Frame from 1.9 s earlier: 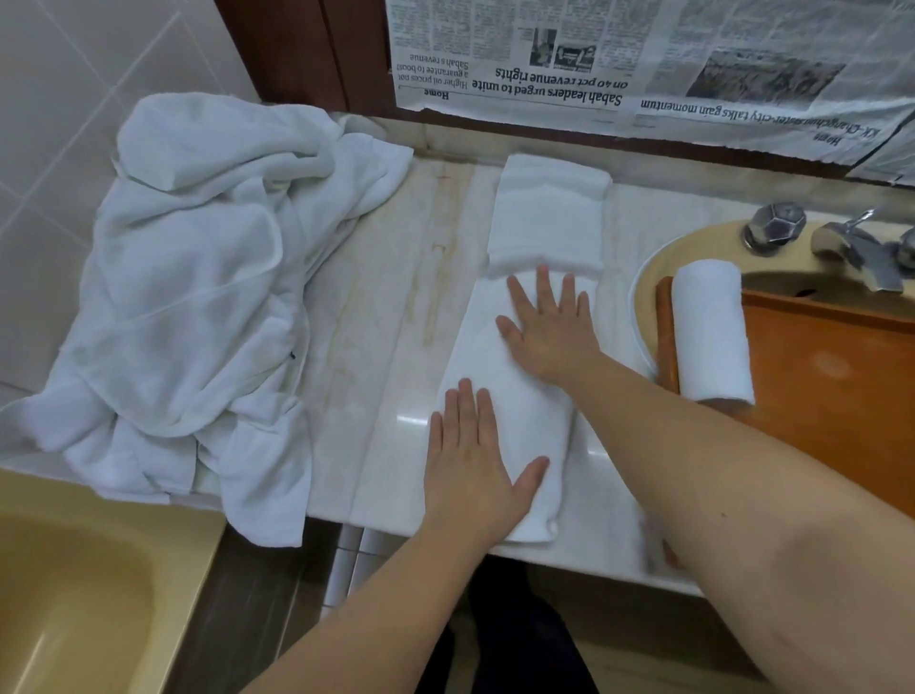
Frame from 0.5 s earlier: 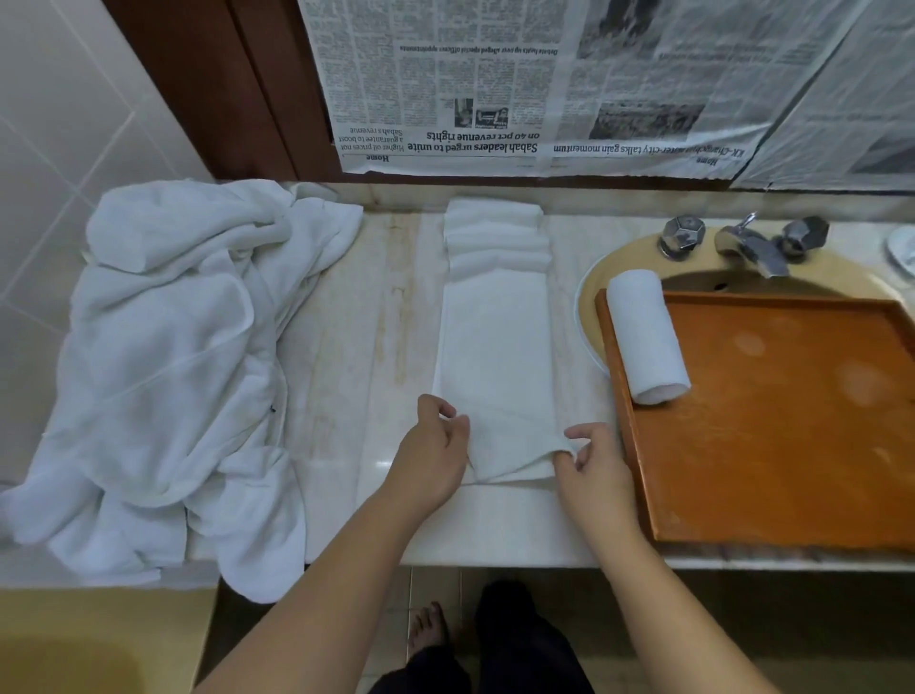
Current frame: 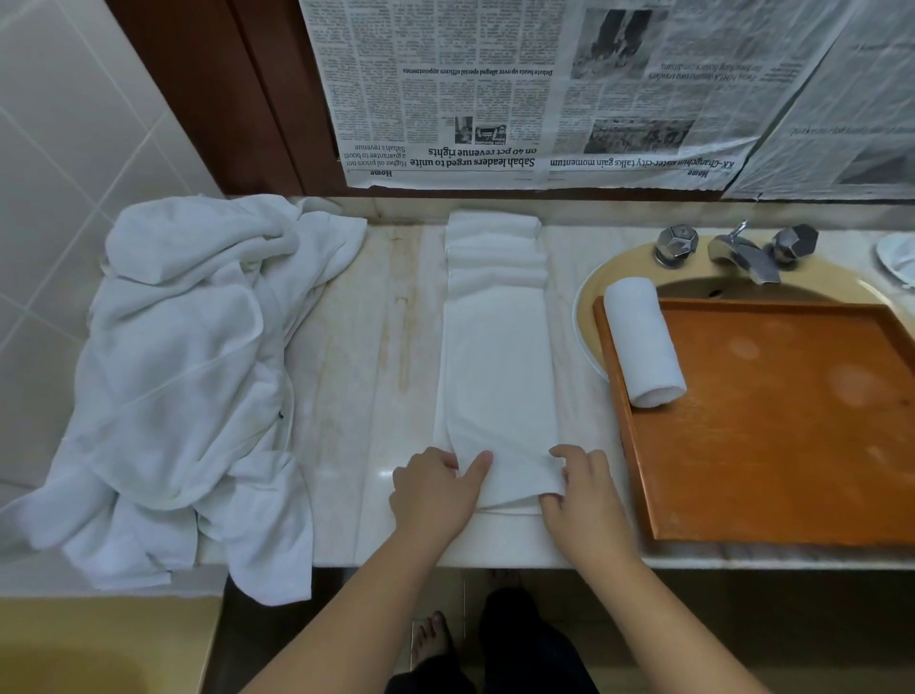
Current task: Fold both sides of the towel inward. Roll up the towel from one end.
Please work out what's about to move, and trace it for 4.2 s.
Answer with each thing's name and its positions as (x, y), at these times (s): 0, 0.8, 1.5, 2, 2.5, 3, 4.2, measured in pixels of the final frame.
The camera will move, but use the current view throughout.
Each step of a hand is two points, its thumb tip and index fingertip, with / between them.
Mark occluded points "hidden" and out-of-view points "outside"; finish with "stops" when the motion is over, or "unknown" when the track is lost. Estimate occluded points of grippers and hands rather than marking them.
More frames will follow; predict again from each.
white hand towel: (496, 366) (495, 371) (498, 375) (493, 365) (490, 382) (494, 406) (491, 386)
left hand: (484, 450)/(459, 468) (472, 448)/(454, 412) (538, 464)/(464, 401) (537, 458)/(465, 398) (473, 529)/(463, 473) (444, 580)/(457, 550) (443, 521)/(454, 506)
right hand: (549, 492)/(551, 451) (542, 491)/(535, 472) (450, 328)/(467, 296) (460, 319)/(474, 279) (517, 517)/(518, 464) (564, 572)/(558, 555) (558, 523)/(545, 512)

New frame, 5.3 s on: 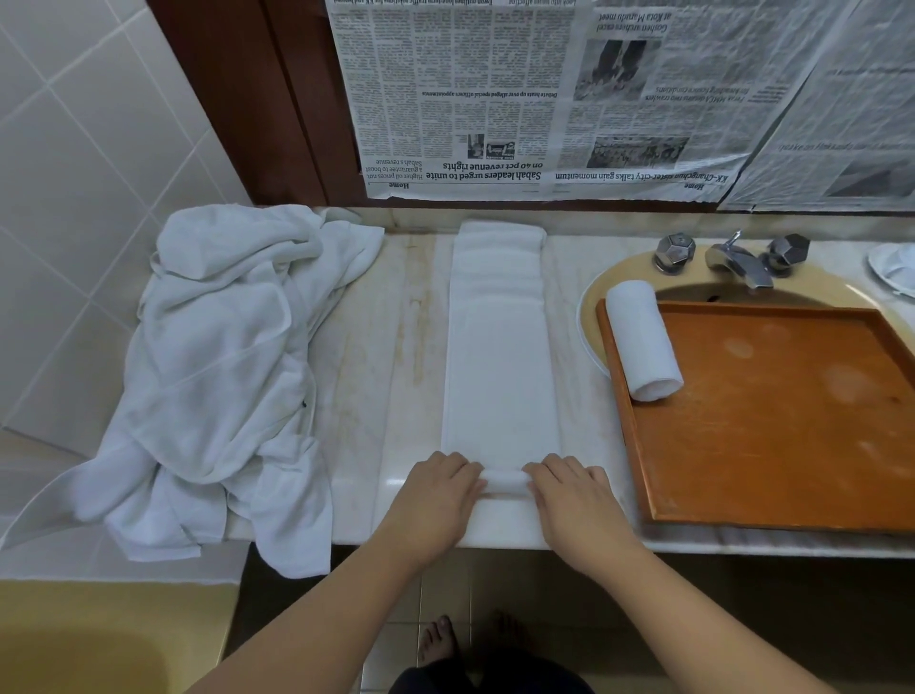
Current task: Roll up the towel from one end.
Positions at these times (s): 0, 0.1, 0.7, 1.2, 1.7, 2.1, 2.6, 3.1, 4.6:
left hand: (478, 479)/(479, 470) (476, 469)/(482, 454) (479, 490)/(483, 458) (475, 461)/(485, 444) (476, 464)/(481, 440) (475, 423)/(480, 415) (472, 474)/(479, 434) (474, 436)/(480, 424) (465, 419)/(470, 411)
right hand: (542, 485)/(524, 465) (539, 472)/(521, 457) (537, 504)/(523, 464) (539, 474)/(528, 454) (542, 474)/(528, 447) (538, 430)/(527, 426) (536, 468)/(527, 437) (536, 443)/(527, 431) (543, 426)/(540, 412)

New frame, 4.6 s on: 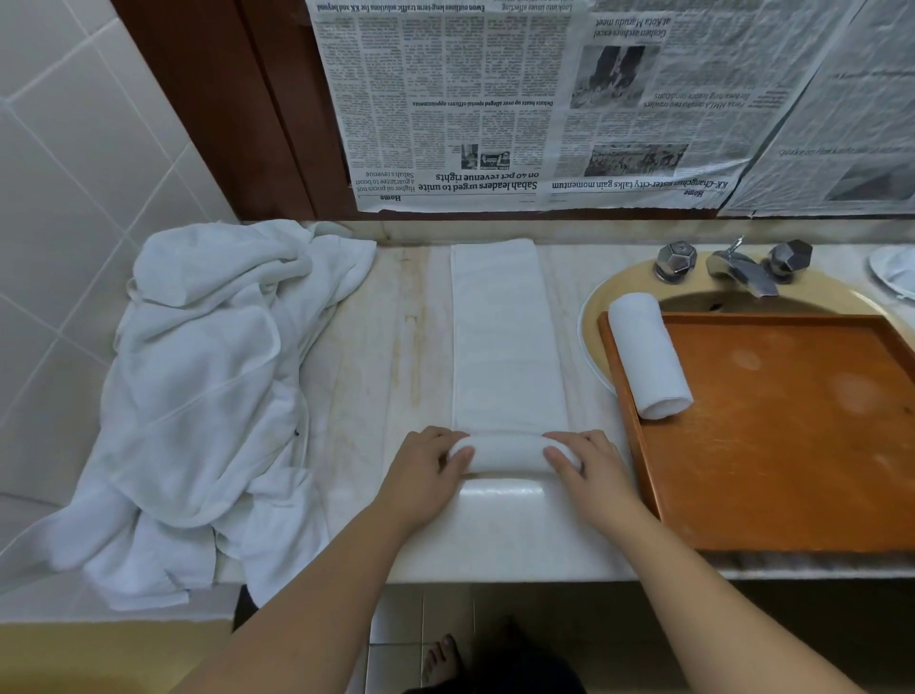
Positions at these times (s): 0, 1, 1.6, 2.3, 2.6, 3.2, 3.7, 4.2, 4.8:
left hand: (468, 445)/(472, 435) (506, 465)/(483, 452) (501, 448)/(493, 443) (488, 434)/(485, 423) (491, 445)/(479, 434) (489, 437)/(479, 422) (480, 408)/(478, 403) (490, 431)/(488, 408) (496, 416)/(488, 412)
right hand: (549, 450)/(545, 434) (520, 468)/(536, 445) (538, 442)/(536, 441) (537, 437)/(537, 428) (538, 457)/(541, 435) (548, 421)/(554, 433) (540, 417)/(540, 413) (542, 396)/(545, 409) (545, 390)/(550, 403)

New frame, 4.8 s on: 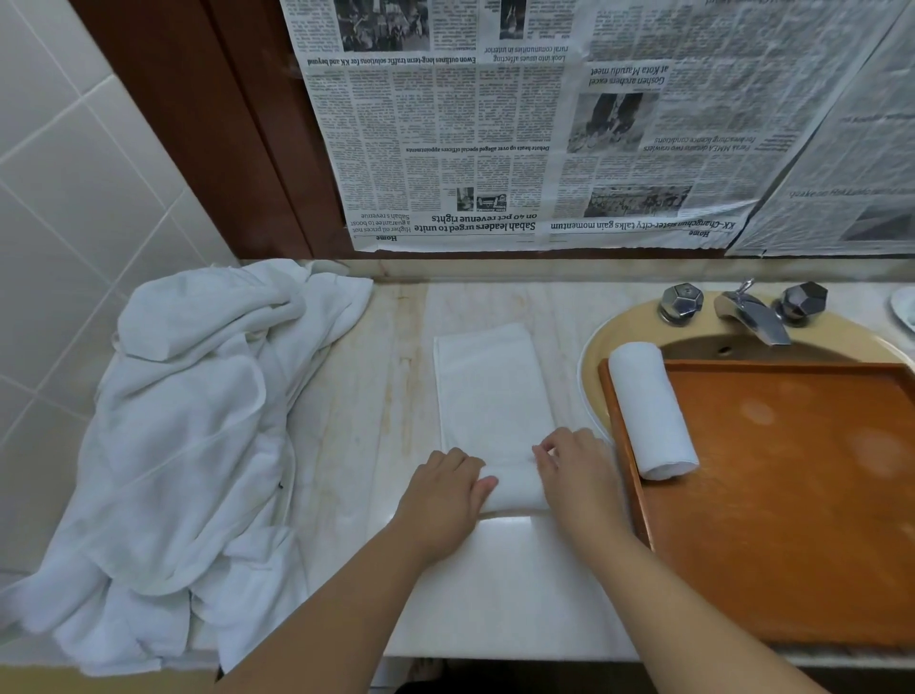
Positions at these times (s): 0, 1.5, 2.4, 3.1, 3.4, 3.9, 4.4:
left hand: (486, 474)/(480, 466) (479, 479)/(467, 470) (464, 452)/(464, 463) (462, 475)/(456, 443) (456, 445)/(460, 450) (458, 424)/(455, 430) (475, 469)/(464, 436)
right hand: (540, 445)/(545, 459) (539, 478)/(554, 463) (552, 448)/(561, 461) (552, 470)/(556, 444) (555, 446)/(554, 434) (554, 422)/(558, 431) (547, 469)/(564, 431)

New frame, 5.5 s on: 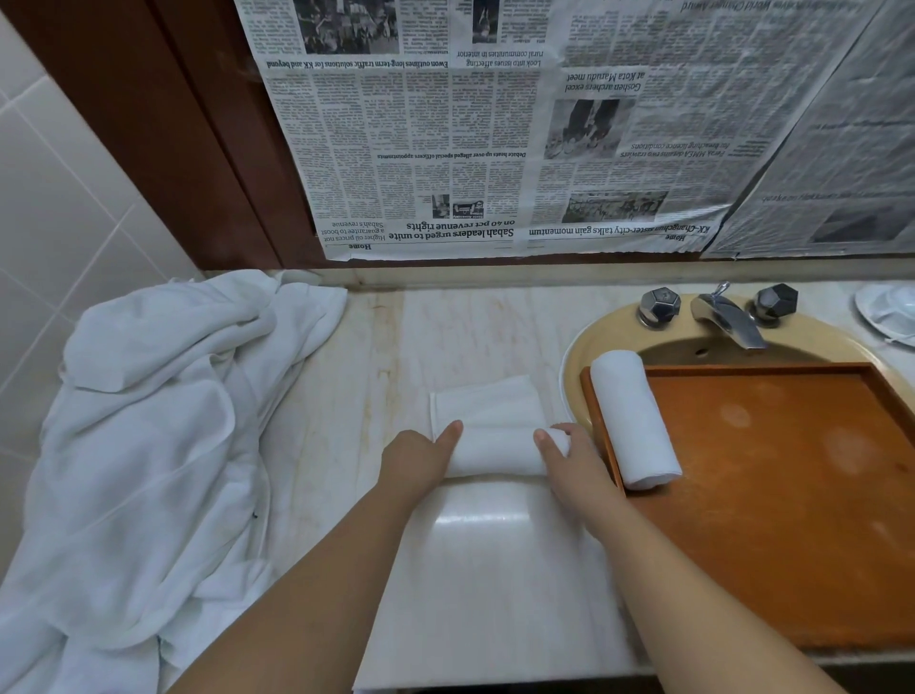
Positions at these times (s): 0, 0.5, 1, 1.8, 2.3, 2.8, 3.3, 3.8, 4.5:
white hand towel: (495, 442) (498, 447) (495, 444) (491, 439) (490, 436) (496, 436) (502, 457) (500, 462) (486, 458)
left hand: (457, 422)/(431, 461) (464, 473)/(444, 444) (453, 449)/(445, 436) (446, 432)/(437, 434) (440, 417)/(426, 445) (461, 422)/(447, 427) (482, 456)/(462, 438) (484, 479)/(461, 437) (482, 487)/(454, 433)
right hand: (542, 431)/(553, 425) (538, 464)/(550, 427) (536, 436)/(531, 424) (526, 435)/(527, 415) (521, 414)/(529, 418) (521, 403)/(541, 412) (536, 422)/(548, 435) (546, 422)/(547, 425) (493, 485)/(506, 442)

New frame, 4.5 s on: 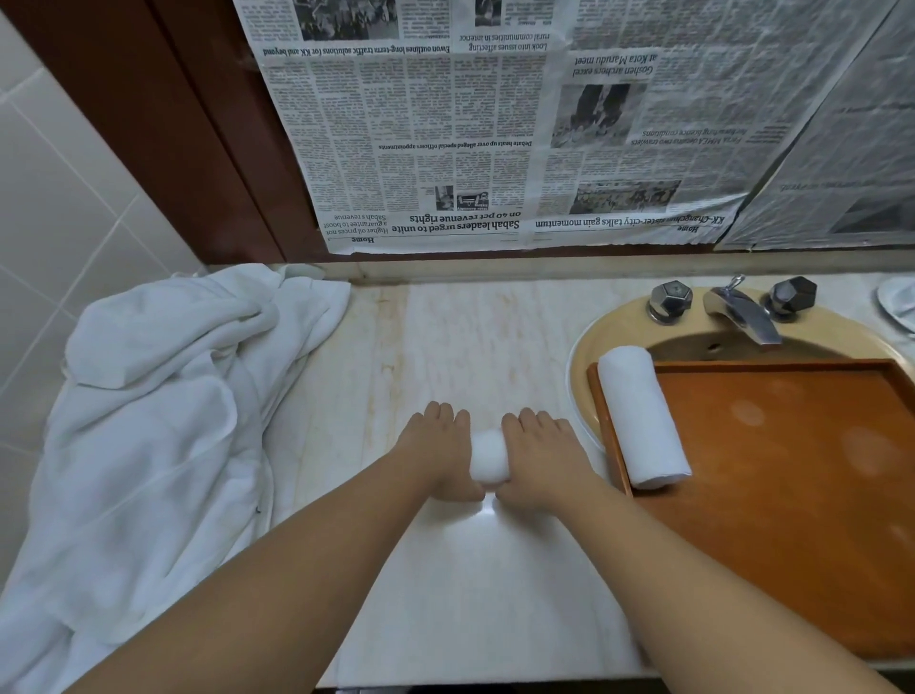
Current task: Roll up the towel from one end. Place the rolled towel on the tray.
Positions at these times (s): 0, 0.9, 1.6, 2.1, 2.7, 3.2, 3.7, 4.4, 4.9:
white hand towel: (489, 456) (475, 445) (559, 413) (750, 398) (720, 422) (711, 424) (733, 420) hidden hidden
crumpled white towel: (140, 508) (140, 508) (140, 508) (140, 508) (140, 508) (140, 508) (140, 508) (140, 508) (69, 499)
left hand: (485, 485)/(457, 430) (472, 444)/(438, 443) (576, 319)/(538, 314) (690, 342)/(656, 344) (688, 463)/(654, 398) (686, 461)/(655, 397) (556, 414)/(513, 368) (193, 496)/(156, 469) (73, 442)/(81, 423)
right hand: (496, 484)/(510, 439) (473, 469)/(505, 451) (539, 383)/(546, 399) (725, 357)/(699, 390) (697, 393)/(704, 406) (681, 402)/(705, 394) (581, 389)/(610, 344) (225, 443)/(151, 402) (141, 460)/(116, 445)

